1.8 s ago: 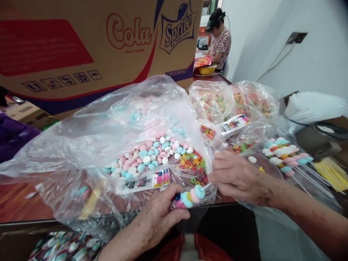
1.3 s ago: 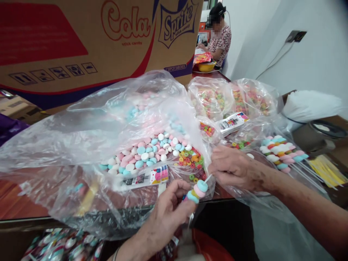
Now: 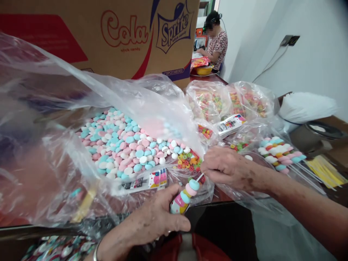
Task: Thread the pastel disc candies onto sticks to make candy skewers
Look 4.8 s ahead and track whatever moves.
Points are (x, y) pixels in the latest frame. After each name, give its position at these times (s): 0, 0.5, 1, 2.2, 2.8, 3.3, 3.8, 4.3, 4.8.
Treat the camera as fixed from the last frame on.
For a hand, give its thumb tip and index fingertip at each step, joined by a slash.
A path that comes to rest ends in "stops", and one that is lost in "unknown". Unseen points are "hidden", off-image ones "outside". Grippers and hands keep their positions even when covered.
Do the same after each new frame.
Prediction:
pastel candy skewer: (185, 197) (181, 202) (185, 195) (175, 208) (178, 204) (183, 190) (173, 217) (169, 205) hidden
clear printed candy wrapper: (177, 207) (171, 219) (181, 201) (172, 213) (177, 207) (182, 194) (172, 220) (168, 207) hidden
left hand: (193, 224)/(189, 203) (195, 223)/(188, 203) (199, 214)/(192, 192) (191, 190)/(192, 199) (186, 170)/(187, 186) (187, 170)/(187, 178) (189, 191)/(198, 201) (190, 183)/(187, 201) (201, 203)/(201, 202)
right hand: (205, 170)/(210, 180) (204, 185)/(207, 190) (209, 175)/(213, 185) (194, 187)/(198, 190) (189, 184)/(179, 163) (186, 173)/(188, 176) (193, 190)/(189, 192) (197, 187)/(190, 183) (203, 205)/(210, 207)

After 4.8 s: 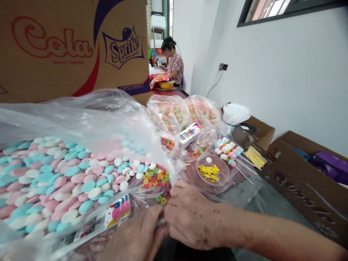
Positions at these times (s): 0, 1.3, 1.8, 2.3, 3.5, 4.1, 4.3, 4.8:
pastel candy skewer: hidden hidden hidden (137, 230) (144, 236) (131, 224) (129, 233) (141, 229)
clear printed candy wrapper: hidden hidden hidden (136, 233) (143, 239) (130, 227) (128, 237) (141, 233)
gold twist tie: hidden hidden hidden hidden (156, 197) (155, 194) (158, 187) (151, 193)
right hand: (169, 229)/(177, 227) (211, 163)/(209, 167) (204, 169)/(202, 170) (202, 166)/(200, 168) (158, 199)/(159, 214) (167, 192)/(163, 200) (168, 185)/(165, 189) (159, 196)/(154, 203)

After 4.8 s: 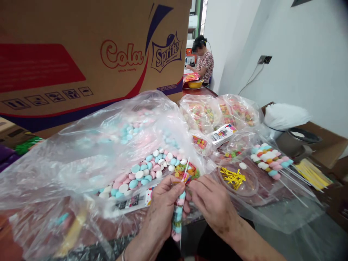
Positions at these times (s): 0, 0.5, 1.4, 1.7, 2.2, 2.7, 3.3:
pastel candy skewer: (178, 211) (173, 224) (173, 181) (165, 187) hidden hidden hidden
clear printed candy wrapper: (178, 214) (171, 227) (174, 181) (165, 187) hidden hidden hidden
left hand: (186, 181)/(182, 188) (194, 212)/(200, 218) (163, 183)/(179, 185) (150, 191)/(172, 212) unknown
right hand: (194, 187)/(188, 192) (196, 208)/(188, 210) (179, 183)/(178, 193) (171, 194)/(171, 204) (163, 215)/(159, 219) (189, 199)/(185, 201) (189, 199)/(184, 202)

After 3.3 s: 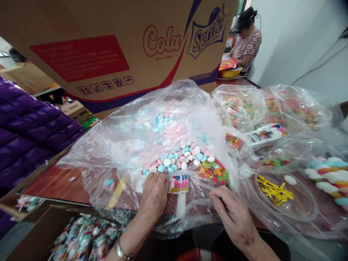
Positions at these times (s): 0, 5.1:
right hand: (217, 198)/(210, 199) (250, 203)/(242, 210)

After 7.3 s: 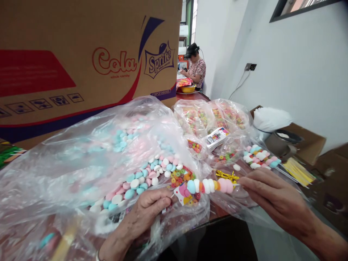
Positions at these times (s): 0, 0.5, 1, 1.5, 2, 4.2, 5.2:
clear printed candy wrapper: (170, 202) (171, 206) (180, 209) (187, 230) (183, 230) (182, 238) (173, 218)
pastel candy skewer: (210, 186) (209, 193) (201, 196) (195, 219) (184, 227) (182, 238) (174, 215)
left hand: (172, 199)/(172, 211) (174, 200)/(177, 208) (190, 215)/(190, 219) (208, 226)/(204, 226) (196, 188)/(194, 209) unknown
right hand: (249, 190)/(237, 185) (250, 192)/(239, 188) (233, 187)/(227, 188) (213, 200)/(215, 206) (208, 180)/(198, 160) (203, 228)/(192, 215) (228, 173)/(225, 175)

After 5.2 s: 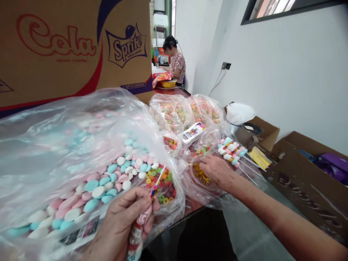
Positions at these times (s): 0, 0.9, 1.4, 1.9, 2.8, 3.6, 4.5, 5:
clear printed candy wrapper: (138, 231) (147, 240) (145, 241) (145, 235) outside (140, 199) hidden hidden
pastel candy skewer: (140, 226) (149, 234) (147, 235) (146, 230) outside (140, 199) hidden hidden
gold twist tie: hidden (168, 195) (159, 199) (156, 197) hidden (150, 192) hidden hidden
left hand: (156, 196)/(150, 209) (159, 203)/(156, 214) (157, 200)/(154, 203) (155, 194)/(155, 204) (161, 248)/(164, 245) (106, 206)/(138, 228) unknown
right hand: (204, 169)/(202, 171) (168, 190)/(170, 200) (164, 199)/(166, 213) (162, 197)/(162, 209) (167, 237)/(163, 236) (151, 205)/(148, 216) (164, 211)/(156, 210) (163, 212)/(154, 210)

